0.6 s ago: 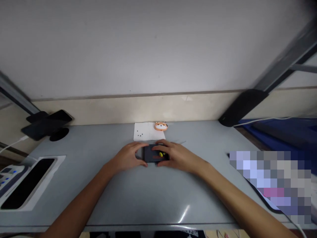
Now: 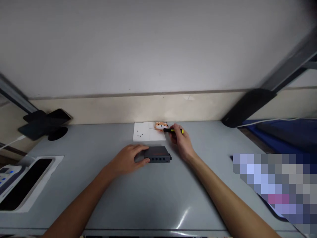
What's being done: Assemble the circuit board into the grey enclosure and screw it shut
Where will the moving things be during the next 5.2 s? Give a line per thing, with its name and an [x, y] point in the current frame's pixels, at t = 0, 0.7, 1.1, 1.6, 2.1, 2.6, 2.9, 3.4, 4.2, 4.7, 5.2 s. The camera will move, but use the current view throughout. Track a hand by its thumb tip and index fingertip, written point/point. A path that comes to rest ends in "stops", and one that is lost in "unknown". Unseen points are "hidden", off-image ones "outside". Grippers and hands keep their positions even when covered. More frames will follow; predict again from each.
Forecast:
grey enclosure: [157, 155] [155, 151] [153, 150] [154, 150] [154, 150] [154, 150] [154, 149] [150, 150] [147, 151] stops
black and yellow screwdriver: [167, 130] [158, 134] [165, 131] [164, 139] [164, 139] [165, 138] [160, 133] [158, 135] [171, 138] stops
small black screw: [140, 136] [140, 136] [140, 136] [140, 136] [140, 136] [140, 136] [140, 136] [141, 136] [152, 147] [153, 147] [154, 151]
small black screw: [142, 134] [143, 134] [145, 131] [144, 148] [144, 148] [144, 148] hidden hidden hidden hidden hidden
left hand: [148, 160]/[150, 149] [143, 147]/[147, 147] [147, 152]/[147, 144] [147, 155]/[145, 142] [145, 153]/[144, 144] [144, 152]/[145, 150] [144, 152]/[143, 152] [140, 152]/[142, 153] [147, 150]/[150, 147] [148, 151]/[153, 144] [147, 151]/[153, 149]
right hand: [174, 124]/[171, 131] [163, 132]/[160, 133] [174, 125]/[167, 130] [174, 126]/[168, 135] [173, 127]/[168, 136] [174, 126]/[168, 135] [166, 130]/[162, 133] [163, 132]/[160, 134] [178, 125]/[175, 133] stops

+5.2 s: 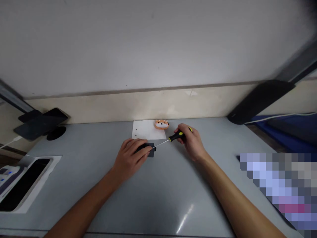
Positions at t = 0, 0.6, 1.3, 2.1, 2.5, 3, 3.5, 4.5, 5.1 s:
black and yellow screwdriver: [172, 138] [176, 142] [171, 145] [172, 138] [172, 138] [172, 138] [171, 132] [152, 136] [161, 130]
small black screw: [136, 135] [136, 135] [136, 135] [136, 135] [136, 135] [136, 135] [136, 135] [135, 136] [142, 128]
small black screw: [153, 152] [154, 158] [155, 160] [151, 148] [151, 149] [151, 148] hidden hidden hidden
left hand: [145, 152]/[151, 149] [146, 152]/[150, 150] [145, 152]/[150, 151] [146, 153]/[150, 149] [147, 152]/[151, 147] [146, 153]/[151, 149] [146, 152]/[153, 150] [139, 158]/[150, 148] [142, 149]/[142, 146]
right hand: [179, 125]/[175, 134] [181, 127]/[180, 135] [173, 133]/[174, 140] [179, 125]/[176, 133] [178, 125]/[176, 133] [178, 125]/[175, 133] [180, 123]/[176, 130] [158, 135]/[155, 135] [168, 126]/[163, 130]

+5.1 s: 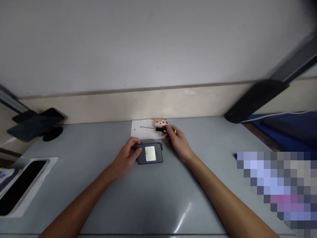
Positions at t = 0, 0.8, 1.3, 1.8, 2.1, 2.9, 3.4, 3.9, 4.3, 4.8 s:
grey enclosure: [149, 153] [152, 157] [152, 156] [155, 164] [155, 163] [154, 157] stops
black and yellow screwdriver: [159, 130] [165, 128] [166, 133] [168, 135] [170, 134] [166, 141] stops
small black screw: [141, 127] [147, 125] [144, 136] hidden hidden hidden hidden hidden hidden hidden
left hand: [141, 149]/[141, 146] [145, 156]/[148, 146] [146, 162]/[149, 151] [147, 177]/[149, 159] [148, 174]/[147, 160] [141, 148]/[147, 151] [141, 148]/[144, 152] [140, 148]/[142, 153] [141, 150]/[142, 152] [143, 152]/[144, 152]
right hand: [167, 125]/[162, 129] [172, 123]/[167, 126] [175, 124]/[169, 130] [178, 125]/[174, 130] [179, 124]/[175, 130] [172, 129]/[169, 136] [170, 131]/[167, 138] [170, 129]/[167, 138] stops

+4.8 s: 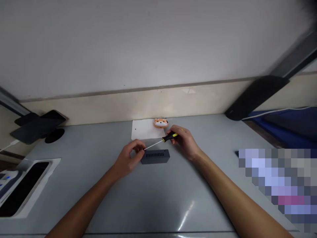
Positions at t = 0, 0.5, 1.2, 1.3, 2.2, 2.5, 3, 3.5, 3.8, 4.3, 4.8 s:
grey enclosure: [155, 157] [152, 157] [149, 156] [146, 156] [145, 157] [145, 158] [145, 157] [150, 167] [149, 161] [144, 160] [145, 162]
black and yellow screwdriver: [165, 139] [153, 132] [168, 131] [171, 132] [170, 139] [170, 139] [172, 138] [164, 139] [164, 138] [168, 134] [169, 133]
small black screw: [136, 129] [136, 129] [149, 133] [151, 139] [152, 151] [152, 151] [153, 150] hidden hidden hidden hidden
left hand: [144, 151]/[146, 151] [142, 150]/[141, 154] [147, 159]/[151, 152] [144, 159]/[149, 153] [145, 160]/[151, 152] [146, 159]/[152, 153] [144, 160]/[154, 153] [149, 169]/[160, 163] [148, 161]/[156, 151] [145, 152]/[150, 148] [140, 179]/[148, 150]
right hand: [172, 127]/[169, 135] [155, 135]/[153, 130] [177, 124]/[175, 127] [179, 126]/[178, 128] [175, 130]/[174, 133] [174, 131]/[173, 134] [177, 130]/[175, 134] [168, 131]/[167, 135] [168, 131]/[167, 136] [173, 127]/[171, 132] [174, 127]/[172, 131]

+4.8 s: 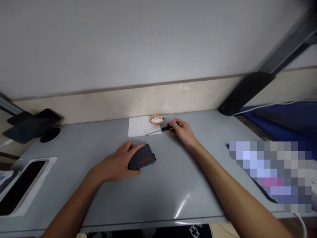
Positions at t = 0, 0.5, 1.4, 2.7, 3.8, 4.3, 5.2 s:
grey enclosure: [142, 157] [147, 151] [145, 144] stops
black and yellow screwdriver: [164, 129] [169, 125] [160, 133] [155, 135] [159, 133] stops
left hand: [138, 173]/[145, 146] [144, 160]/[148, 146] [132, 133]/[140, 139] [133, 142]/[135, 140] [133, 142]/[137, 146] [132, 143]/[135, 144] [135, 143]/[136, 140]
right hand: [170, 123]/[168, 127] [175, 118]/[173, 122] [166, 125]/[164, 128] [161, 128]/[160, 131] [165, 125]/[163, 128] stops

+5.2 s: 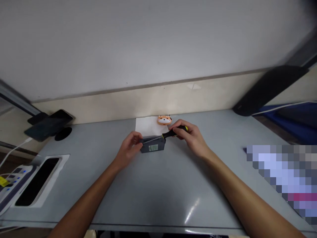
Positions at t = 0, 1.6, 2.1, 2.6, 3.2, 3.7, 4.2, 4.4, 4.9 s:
black and yellow screwdriver: [165, 135] hidden hidden [167, 189] [192, 129] [189, 131] [192, 130] stops
left hand: [142, 143]/[143, 140] [144, 143]/[143, 140] [144, 143]/[143, 140] [143, 141]/[142, 137] [147, 148]/[152, 141] [145, 149]/[151, 140] [157, 148]/[166, 139] [159, 147]/[169, 140] [157, 147]/[166, 140]

